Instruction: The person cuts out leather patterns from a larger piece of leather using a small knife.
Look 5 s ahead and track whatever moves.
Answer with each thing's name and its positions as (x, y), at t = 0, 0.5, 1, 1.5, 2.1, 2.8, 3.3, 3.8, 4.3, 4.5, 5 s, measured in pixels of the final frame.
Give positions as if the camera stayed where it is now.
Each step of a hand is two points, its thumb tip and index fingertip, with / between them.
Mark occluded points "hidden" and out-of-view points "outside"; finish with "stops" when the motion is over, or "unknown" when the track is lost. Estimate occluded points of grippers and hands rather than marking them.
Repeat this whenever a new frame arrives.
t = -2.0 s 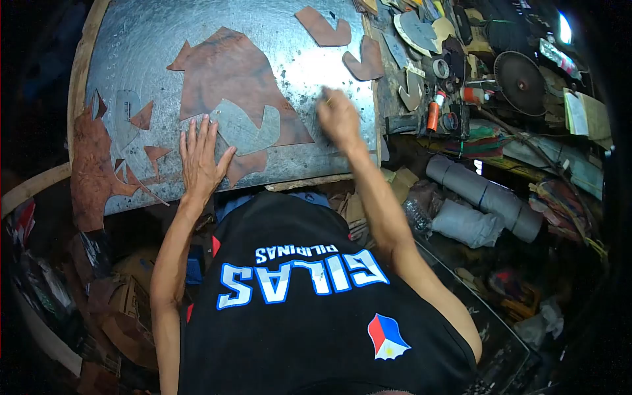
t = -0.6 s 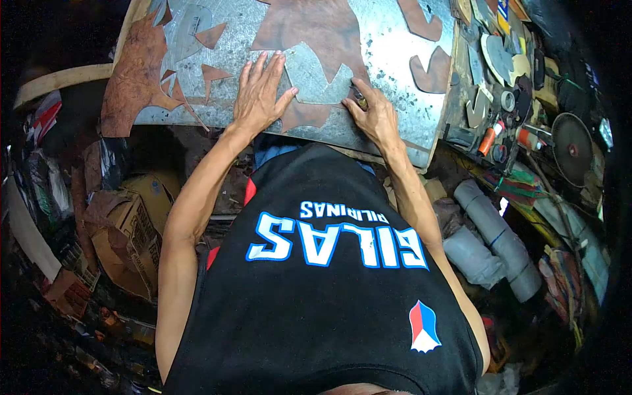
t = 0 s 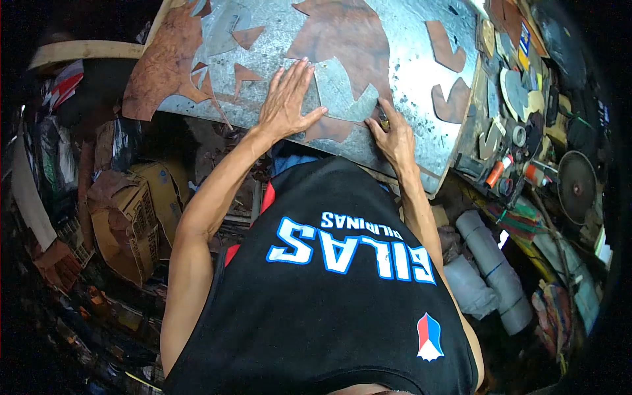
small cutting knife: (382, 118) (381, 118) (382, 117) (383, 114) (394, 106) (391, 111) stops
left hand: (324, 109)/(311, 64) (325, 110)/(313, 65) (324, 112)/(315, 69) (323, 113)/(316, 77) (331, 112)/(327, 76) (332, 114)/(328, 76) unknown
right hand: (370, 120)/(382, 99) (369, 120)/(381, 98) (369, 121)/(381, 100) (370, 122)/(381, 103) (384, 109)/(390, 96) (378, 112)/(386, 100) (379, 111)/(386, 99) (379, 112)/(386, 99) (384, 110)/(389, 99) (379, 112)/(385, 99) (378, 111)/(383, 100)

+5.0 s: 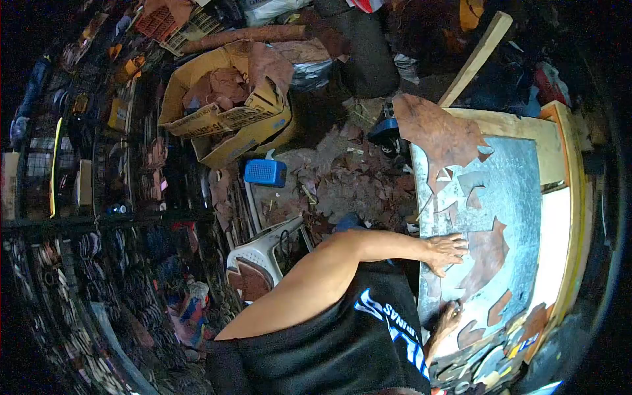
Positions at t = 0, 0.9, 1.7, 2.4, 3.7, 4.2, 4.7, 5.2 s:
brown leather scrap with pointed tail: (270, 67) (270, 67) (262, 65) (265, 78) (556, 173) (540, 157) stops
left hand: (440, 276)/(460, 261) (295, 79)/(299, 83) (262, 84)/(275, 86) (285, 78)/(293, 84) (573, 144)/(569, 150) (440, 133)/(433, 144) (255, 89)/(258, 89) (229, 97)/(232, 103)
right hand: (453, 302)/(458, 300) (457, 305)/(462, 304) (415, 298)/(422, 302) (403, 312)/(409, 314) (348, 336)/(347, 334) (348, 324)/(346, 326) (401, 281)/(405, 286) (389, 261)/(394, 265)

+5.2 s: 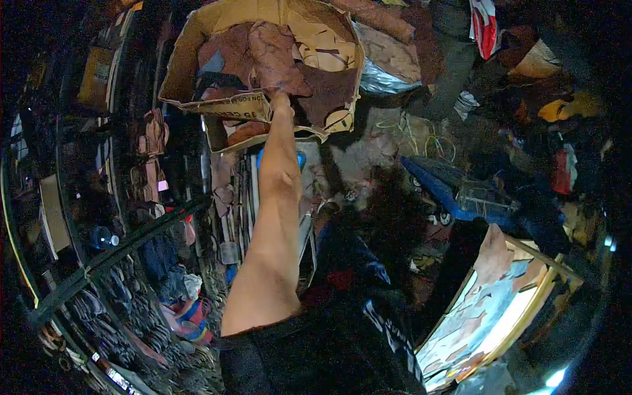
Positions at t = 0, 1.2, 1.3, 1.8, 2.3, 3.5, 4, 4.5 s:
small cutting knife: hidden hidden hidden hidden hidden (466, 344) (492, 328) (500, 304)
large brown leather sheet: (275, 59) (317, 27) (368, 33) (471, 309) (481, 358) (500, 326) (501, 318) (501, 318)
left hand: (282, 83)/(281, 88) (288, 33)/(303, 29) (296, 18)/(317, 19) (565, 247)/(561, 220) (545, 359)/(554, 358) (485, 329)/(490, 317) (516, 277)/(519, 270) (500, 293)/(502, 294)
right hand: (412, 326)/(412, 326) (409, 311)/(411, 308) (409, 307)/(411, 304) (457, 314)/(455, 297) (472, 385)/(473, 375) (467, 344)/(466, 342) (490, 329)/(494, 327) (498, 306)/(501, 303)

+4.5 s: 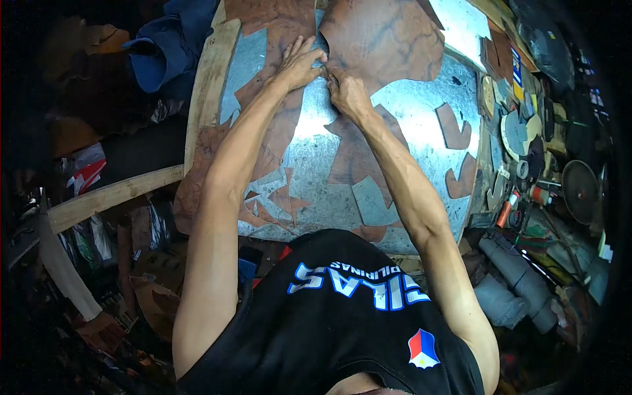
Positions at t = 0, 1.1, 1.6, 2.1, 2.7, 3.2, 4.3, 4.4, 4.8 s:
small cutting knife: (330, 75) (384, 137) (396, 233) (392, 221) (405, 218) (433, 239) stops
V-shaped metal pattern template: (374, 204) (374, 204) (374, 204) (374, 204) (370, 208) (439, 207) stops
brown leather piece with notched edges: (359, 156) (359, 156) (359, 156) (359, 156) (359, 156) (389, 185) hidden hidden hidden
oblong brown leather piece: (279, 114) (268, 119) (268, 119) (268, 119) (268, 119) (268, 119) (270, 124) (268, 131) (362, 201)
left hand: (319, 69)/(325, 59) (258, 45)/(253, 22) (261, 158)/(254, 141) (316, 236)/(321, 213) (352, 192)/(347, 162) (358, 180)/(363, 153) (261, 138)/(237, 112) (253, 132)/(233, 108) (353, 223)/(358, 212)
right hand: (330, 83)/(330, 70) (380, 142)/(383, 129) (384, 233)/(405, 218) (376, 225)/(404, 209) (397, 216)/(402, 214) (439, 226)/(445, 221) stops

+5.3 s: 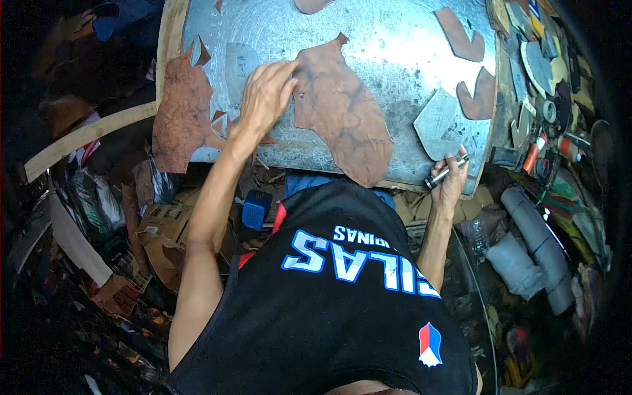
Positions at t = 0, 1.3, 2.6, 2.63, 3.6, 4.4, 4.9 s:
small cutting knife: (446, 172) (435, 178) (397, 147) (397, 150) (442, 205) (447, 165) (446, 162)
V-shaped metal pattern template: (442, 126) (436, 133) (358, 131) (358, 131) (449, 161) (422, 123) (412, 126)
oblong brown leather piece: (342, 111) (332, 103) (320, 87) (318, 85) (332, 121) (342, 89) (343, 86)
left hand: (296, 82)/(296, 59) (290, 53)/(293, 41) (331, 152)/(341, 117) (332, 152)/(341, 117) (350, 104)/(351, 86) (313, 80)/(310, 69) (340, 160)/(348, 144)
right hand: (448, 153)/(458, 145) (441, 161)/(454, 155) (386, 148)/(397, 136) (386, 148)/(398, 135) (449, 189)/(454, 191) (444, 151)/(450, 144) (445, 147)/(448, 135)

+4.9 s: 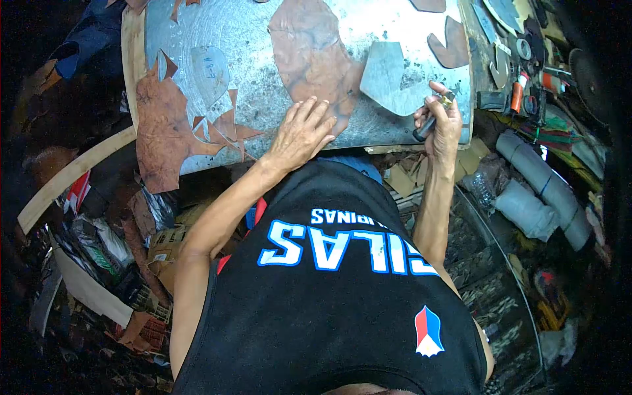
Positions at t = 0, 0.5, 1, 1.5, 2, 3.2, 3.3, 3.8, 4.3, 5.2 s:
small cutting knife: (436, 112) (398, 108) (362, 120) (358, 111) (448, 122) (425, 75) (402, 63) (353, 52) (352, 66) (382, 125)
V-shaped metal pattern template: (393, 82) (373, 89) (353, 85) (357, 81) (415, 101) (375, 78) (353, 73) (320, 85) (318, 92) (320, 95)
oblong brown leather piece: (314, 61) (313, 53) (309, 46) (308, 48) (308, 50) (314, 69) (309, 68) (309, 47) stops
left hand: (330, 135)/(334, 117) (342, 113)/(336, 110) (340, 122)/(335, 119) (341, 120)/(334, 115) (356, 116)/(351, 105) (324, 142)/(322, 131) (330, 141)/(327, 128) (334, 141)/(317, 129) (318, 126)/(298, 100) (320, 127)/(301, 103)
right hand: (431, 97)/(431, 84) (387, 112)/(387, 87) (339, 123)/(359, 101) (341, 109)/(357, 100) (438, 117)/(439, 119) (413, 69)/(409, 60) (387, 59)/(382, 48) (346, 61)/(345, 51) (349, 71)/(343, 53) (366, 124)/(363, 105)

